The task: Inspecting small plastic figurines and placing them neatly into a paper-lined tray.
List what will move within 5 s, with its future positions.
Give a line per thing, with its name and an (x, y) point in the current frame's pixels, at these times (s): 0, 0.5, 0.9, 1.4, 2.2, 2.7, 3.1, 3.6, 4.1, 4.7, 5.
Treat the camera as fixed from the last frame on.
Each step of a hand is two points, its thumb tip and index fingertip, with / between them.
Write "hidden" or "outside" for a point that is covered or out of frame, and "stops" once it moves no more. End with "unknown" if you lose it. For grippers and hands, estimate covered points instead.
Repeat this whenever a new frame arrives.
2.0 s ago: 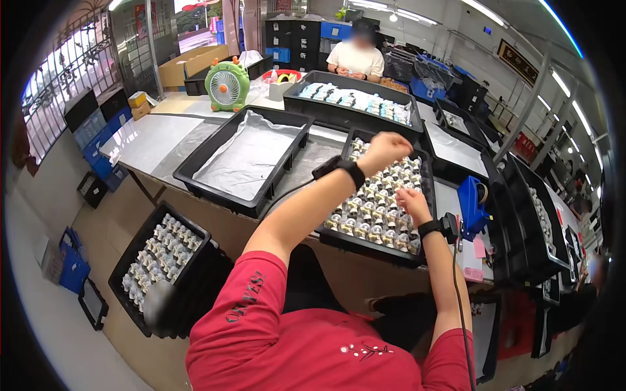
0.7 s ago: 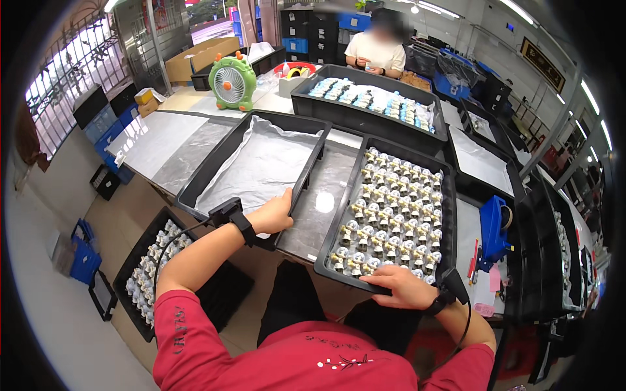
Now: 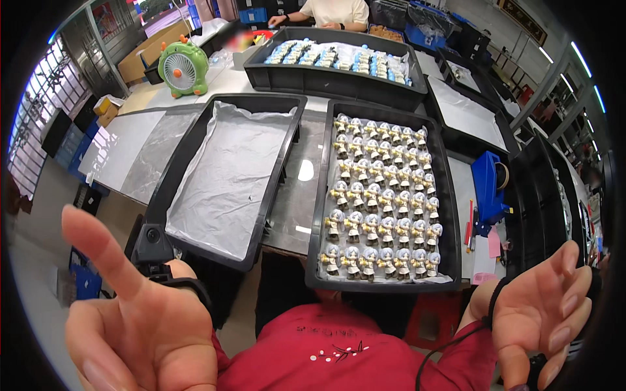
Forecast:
wrinkled white paper liner: (233, 178) (233, 178) (233, 178) (252, 167) (528, 138) (521, 154) (516, 165) stops
left hand: outside outside (216, 174)/(202, 157) (207, 180)/(203, 175) (412, 191)/(427, 170) (334, 200)/(340, 191) (311, 186)/(315, 176) (326, 187)/(327, 181) (326, 192)/(327, 186) (328, 193)/(329, 187) unknown

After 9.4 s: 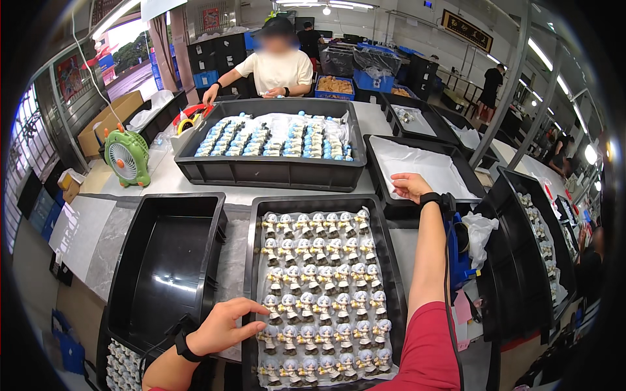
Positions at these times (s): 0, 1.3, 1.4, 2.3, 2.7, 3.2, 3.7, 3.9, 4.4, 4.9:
smooth white paper sheet: (421, 169) (421, 169) (421, 168) (420, 168) (419, 170) (404, 171) (395, 182) (352, 225) (281, 365) (334, 353)
right hand: (394, 183)/(391, 178) (409, 177)/(407, 170) (408, 174)/(408, 168) (405, 186)/(403, 181) (407, 180)/(406, 180) (428, 158)/(429, 159) (411, 119)/(405, 120) (362, 142)/(349, 141) outside outside

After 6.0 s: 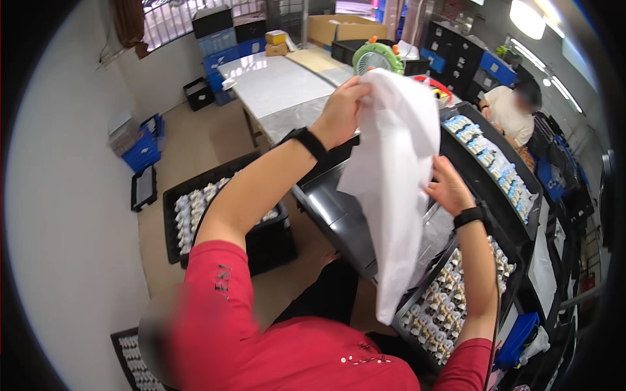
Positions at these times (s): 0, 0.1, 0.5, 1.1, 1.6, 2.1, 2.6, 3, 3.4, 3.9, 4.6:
smooth white paper sheet: (393, 181) (377, 181) (368, 183) (370, 191) (369, 198) (373, 190) stops
small white-haired figurine: (427, 289) (427, 289) (427, 289) (427, 289) (427, 289) (427, 289) (427, 289) (427, 289) (427, 289) (444, 283) (464, 275)
left hand: (366, 89)/(374, 84) (358, 94)/(365, 91) (347, 125)/(337, 111) (337, 213)/(347, 202) (366, 195)/(380, 168) (409, 179)/(411, 165) (481, 340)/(508, 315) (438, 294)/(398, 333) (465, 236)/(465, 234) (468, 247)/(470, 241) (464, 275)/(467, 263)
right hand: (430, 159)/(434, 155) (419, 160)/(425, 150) (430, 178)/(434, 167) (425, 198)/(430, 189) (388, 225)/(399, 213) (446, 236)/(449, 220) (464, 289)/(466, 278) (450, 295)/(455, 280) (419, 306)/(434, 281) (434, 302)/(454, 270) (449, 295)/(476, 265)

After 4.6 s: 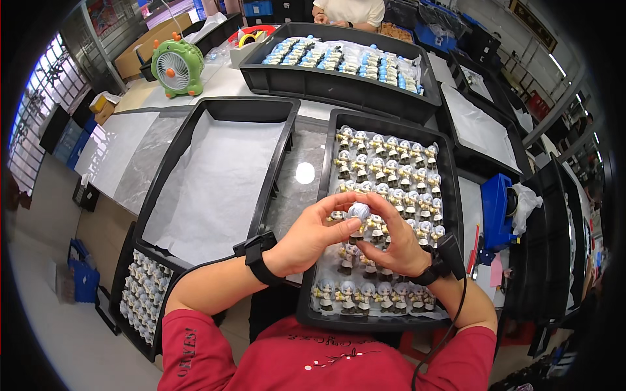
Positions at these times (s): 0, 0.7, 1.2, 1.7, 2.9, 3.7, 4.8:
small white-haired figurine: (358, 219) (357, 220) (355, 222) (364, 222) (365, 224) (364, 225) (215, 114)
left hand: (356, 221)/(358, 197) (349, 211)/(355, 198) (357, 220)/(352, 194) (352, 225)/(354, 202) (352, 215)/(357, 211) (353, 217)/(371, 209) (215, 114)/(209, 108)
right hand: (363, 244)/(368, 195) (358, 248)/(362, 197) (358, 248)/(363, 198) (361, 250)/(377, 190) (357, 251)/(380, 192) (354, 260)/(373, 196) (376, 234)/(382, 190)

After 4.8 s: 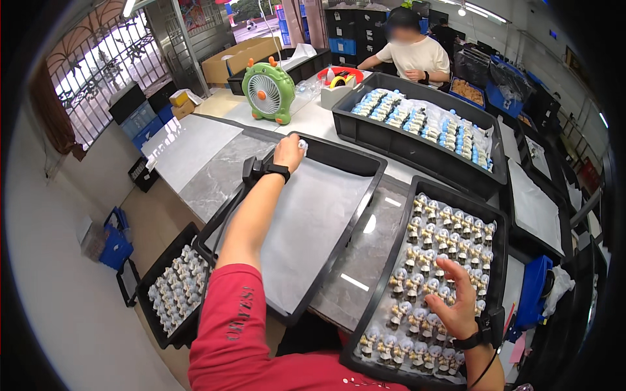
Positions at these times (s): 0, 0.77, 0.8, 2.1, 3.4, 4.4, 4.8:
small white-haired figurine: (301, 148) hidden hidden (286, 173) (286, 179) stops
small white-haired figurine: (398, 282) (398, 282) (398, 282) (398, 282) (398, 282) (420, 279) (418, 281)
left hand: (302, 148)/(297, 140) (298, 157)/(295, 154) (298, 157)/(294, 154) (284, 174)/(280, 170) (317, 194)/(314, 168) (419, 293)/(432, 260) (420, 293)/(429, 263)
right hand: (430, 298)/(445, 262) (432, 292)/(439, 267) (432, 292)/(439, 267) (429, 291)/(431, 272) (418, 285)/(424, 267) (409, 307)/(435, 260) (408, 306)/(432, 265)

